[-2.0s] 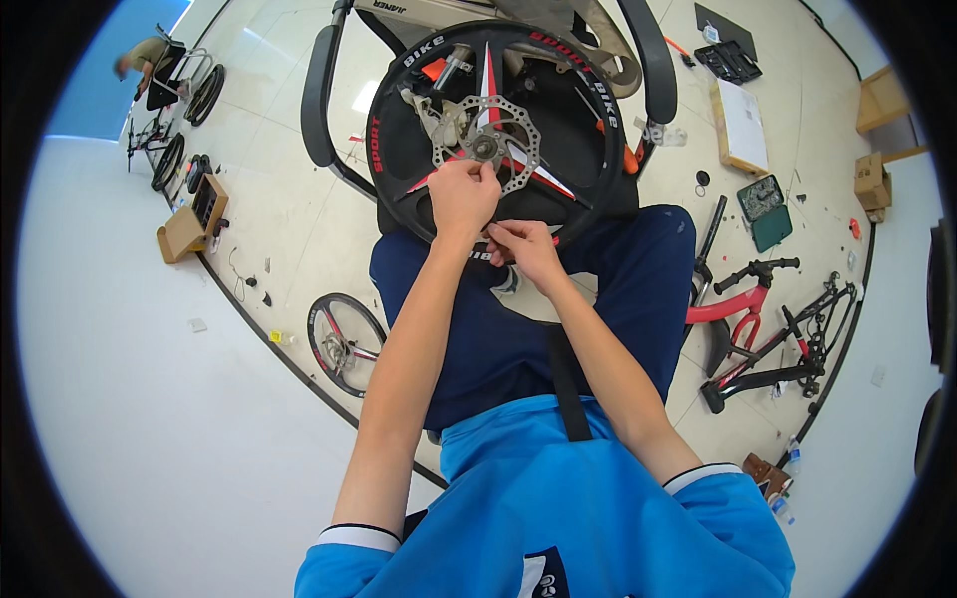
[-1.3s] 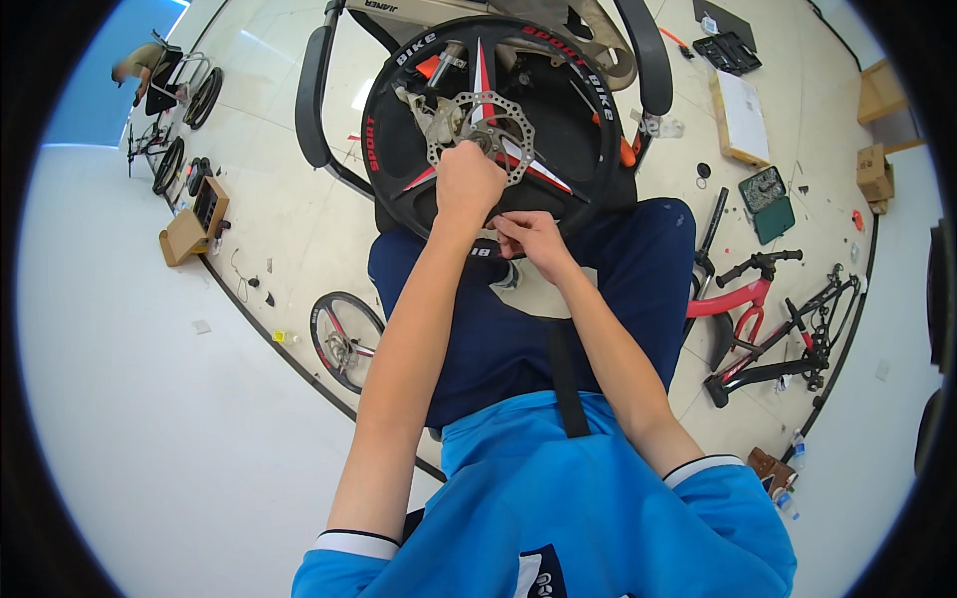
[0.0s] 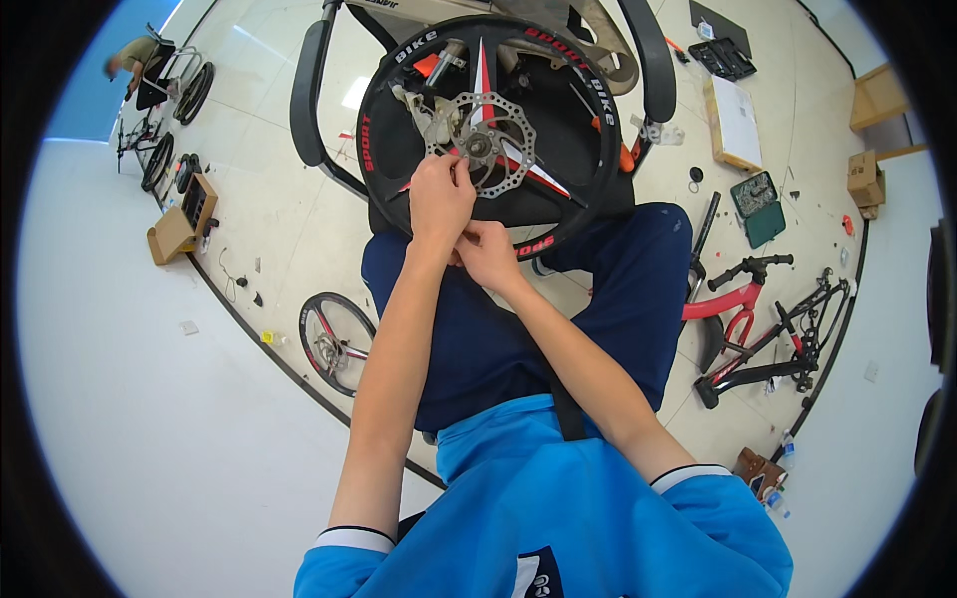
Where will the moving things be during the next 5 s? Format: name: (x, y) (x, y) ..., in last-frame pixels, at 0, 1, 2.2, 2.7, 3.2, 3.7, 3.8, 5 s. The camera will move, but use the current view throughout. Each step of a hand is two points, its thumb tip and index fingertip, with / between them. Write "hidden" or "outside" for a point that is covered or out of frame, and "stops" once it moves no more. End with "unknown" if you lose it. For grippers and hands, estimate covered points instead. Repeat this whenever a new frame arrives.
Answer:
thin black hex key: hidden hidden hidden hidden hidden (489, 193) (487, 187) (521, 154)
left hand: (462, 158)/(457, 161) (471, 160)/(463, 173) (479, 161)/(473, 176) (481, 159)/(477, 176) (487, 163)/(485, 184) (430, 147)/(424, 160) (424, 133)/(432, 148) (434, 127)/(453, 144)
right hand: (448, 232)/(446, 240) (459, 226)/(454, 241) (480, 217)/(486, 243) (489, 218)/(496, 243) (497, 213)/(500, 239) (496, 191)/(491, 219) (491, 192)/(488, 226) (525, 160)/(543, 197)

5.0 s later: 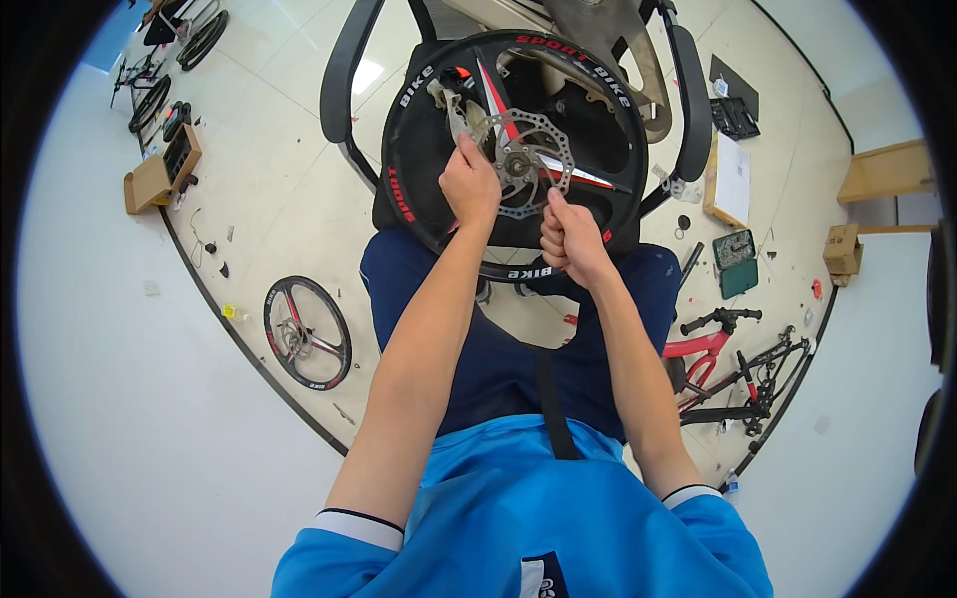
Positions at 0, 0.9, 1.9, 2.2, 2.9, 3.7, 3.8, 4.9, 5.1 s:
thin black hex key: (549, 181) (602, 204) (535, 197) (536, 199) (536, 199) (542, 195) (544, 194) (548, 181) (548, 183)
left hand: (464, 132)/(476, 153) (489, 95)/(483, 127) (533, 101)/(510, 123) stops
right hand: (551, 188)/(562, 227) (611, 210)/(616, 247) (543, 209)/(549, 244) (545, 210)/(548, 247) (545, 211)/(549, 241) (551, 202)/(571, 235) (552, 199)/(575, 231) (557, 190)/(567, 215) (557, 193)/(562, 213)

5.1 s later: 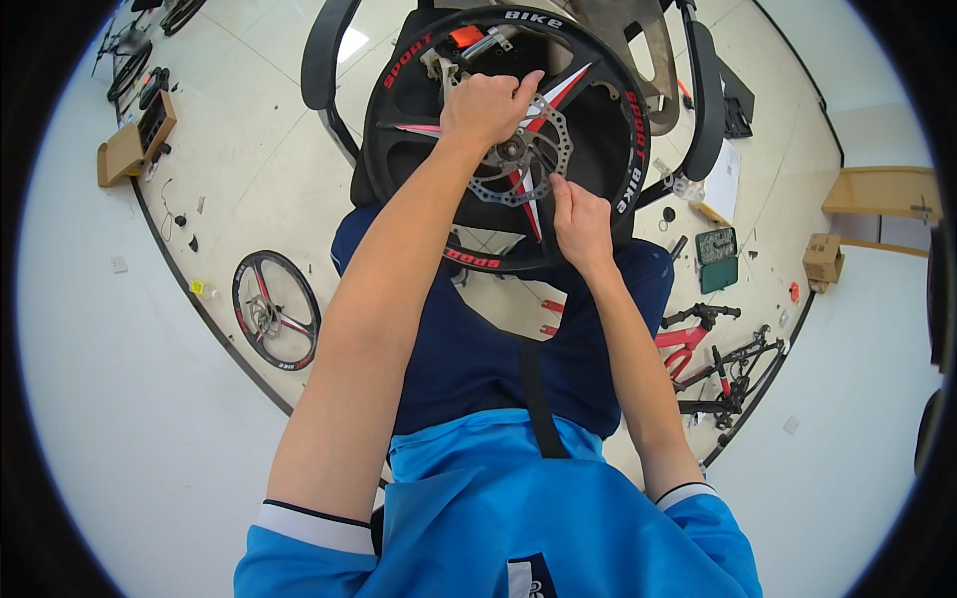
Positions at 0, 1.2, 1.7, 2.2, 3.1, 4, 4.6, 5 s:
thin black hex key: (546, 166) (542, 168) (549, 148) (543, 140) (536, 150) (536, 123) (650, 90) (547, 226)
right hand: (555, 178)/(557, 199) (544, 179)/(557, 219) (561, 152)/(597, 175) (555, 144)/(581, 183) (543, 160)/(555, 203) (544, 125)/(586, 127) (643, 100)/(649, 155) (559, 236)/(570, 273)

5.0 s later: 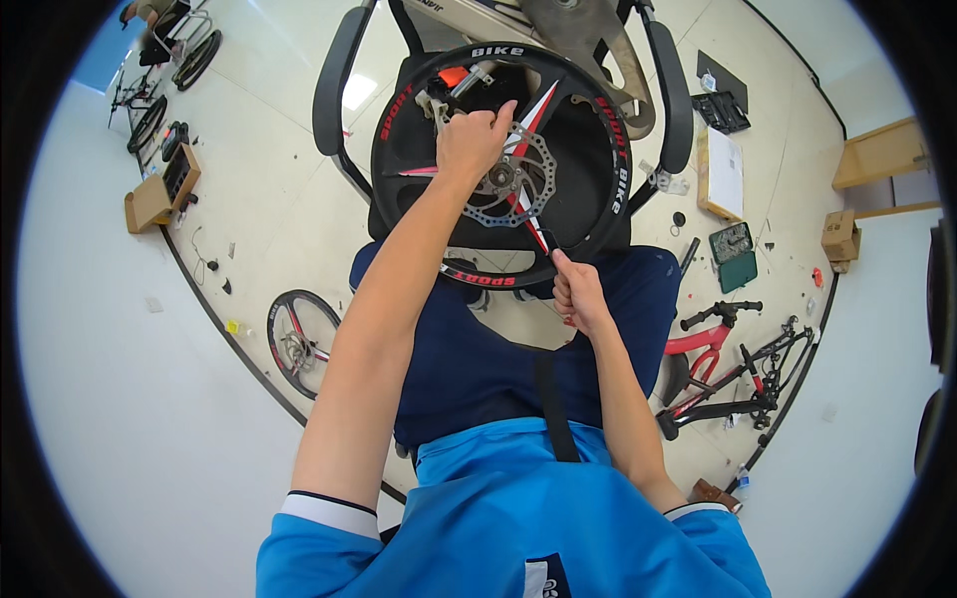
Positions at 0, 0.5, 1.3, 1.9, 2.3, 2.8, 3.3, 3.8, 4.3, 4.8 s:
black three-spoke bike wheel with brake disc: (502, 170) (497, 169) (504, 175) (510, 190) stops
thin black hex key: (549, 241) (556, 210) (553, 221) (552, 230) (523, 239) (523, 241) (508, 241) (515, 241) (497, 241) (511, 241)
left hand: (513, 106)/(492, 130) (473, 101)/(463, 140) (438, 195)/(477, 199) (448, 165)/(461, 178) (515, 146)/(488, 165) stops
right hand: (560, 249)/(575, 283) (548, 211)/(560, 242) (506, 103)/(535, 129) (558, 234)/(559, 271) (526, 250)/(532, 276) (525, 253)/(528, 273) (506, 255)/(501, 273) (510, 255)/(502, 280) (492, 251)/(484, 282) (514, 253)/(507, 288)

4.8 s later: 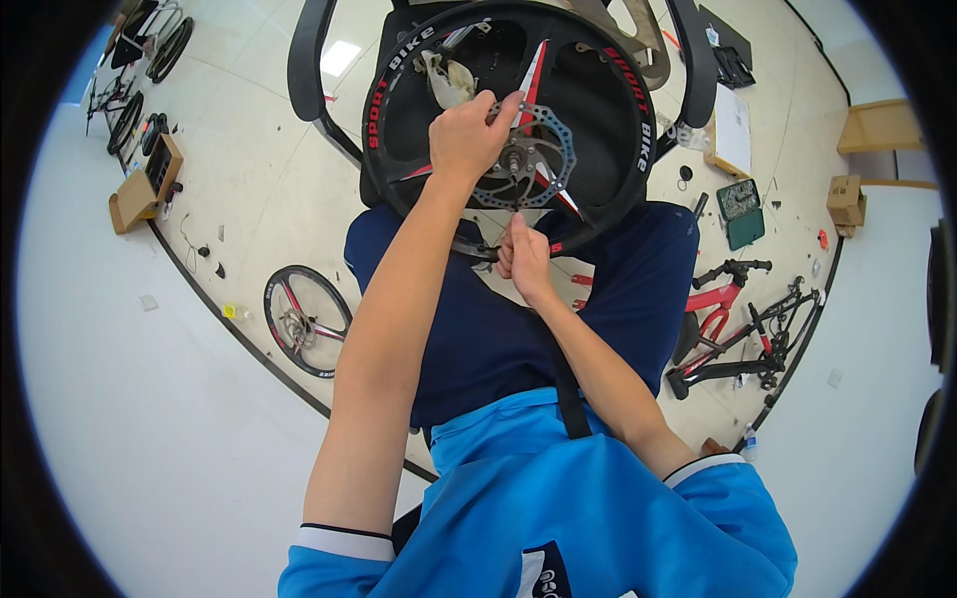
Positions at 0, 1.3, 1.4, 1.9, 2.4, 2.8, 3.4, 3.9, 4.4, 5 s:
thin black hex key: (517, 199) (520, 195) (521, 195) (519, 194) (515, 194) (509, 193) (505, 193) (520, 195) (536, 166) (534, 179)
right hand: (521, 211)/(514, 250) (518, 207)/(513, 233) (519, 209)/(514, 233) (517, 209)/(516, 226) (511, 207)/(508, 230) (508, 203)/(495, 232) (505, 202)/(508, 237) (531, 200)/(552, 217) (546, 182)/(559, 204) (538, 190)/(548, 214)

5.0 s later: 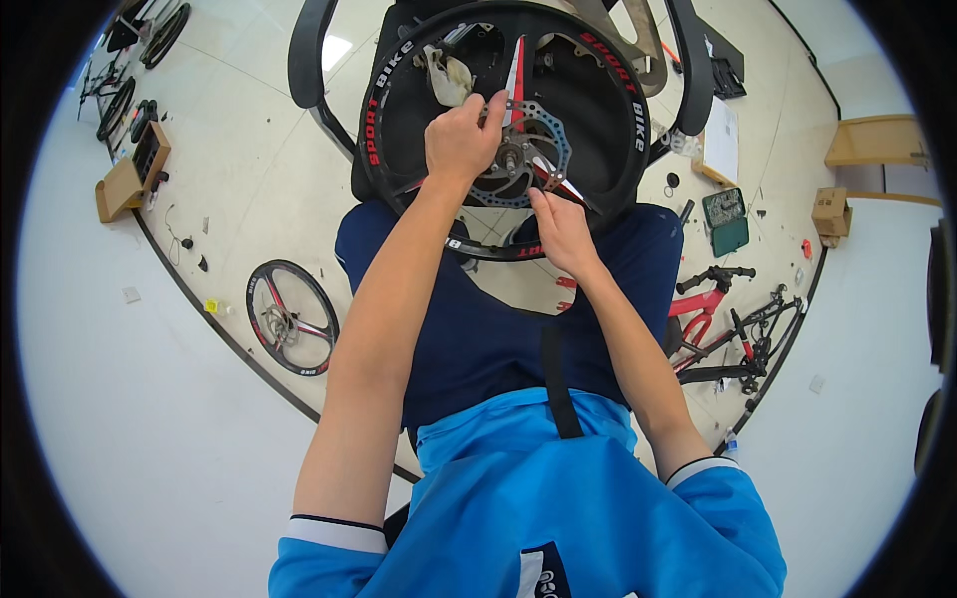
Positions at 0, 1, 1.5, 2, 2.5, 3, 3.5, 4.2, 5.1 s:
thin black hex key: (528, 179) (513, 177) (511, 177) (506, 174) (541, 178) (514, 206) (502, 188) (483, 184) (505, 187)
right hand: (531, 190)/(539, 214) (510, 184)/(503, 218) (509, 182)/(505, 217) (505, 179)/(507, 216) (546, 186)/(557, 218) (518, 211)/(519, 247) (504, 198)/(495, 231) (483, 188)/(458, 220) (503, 196)/(502, 228)

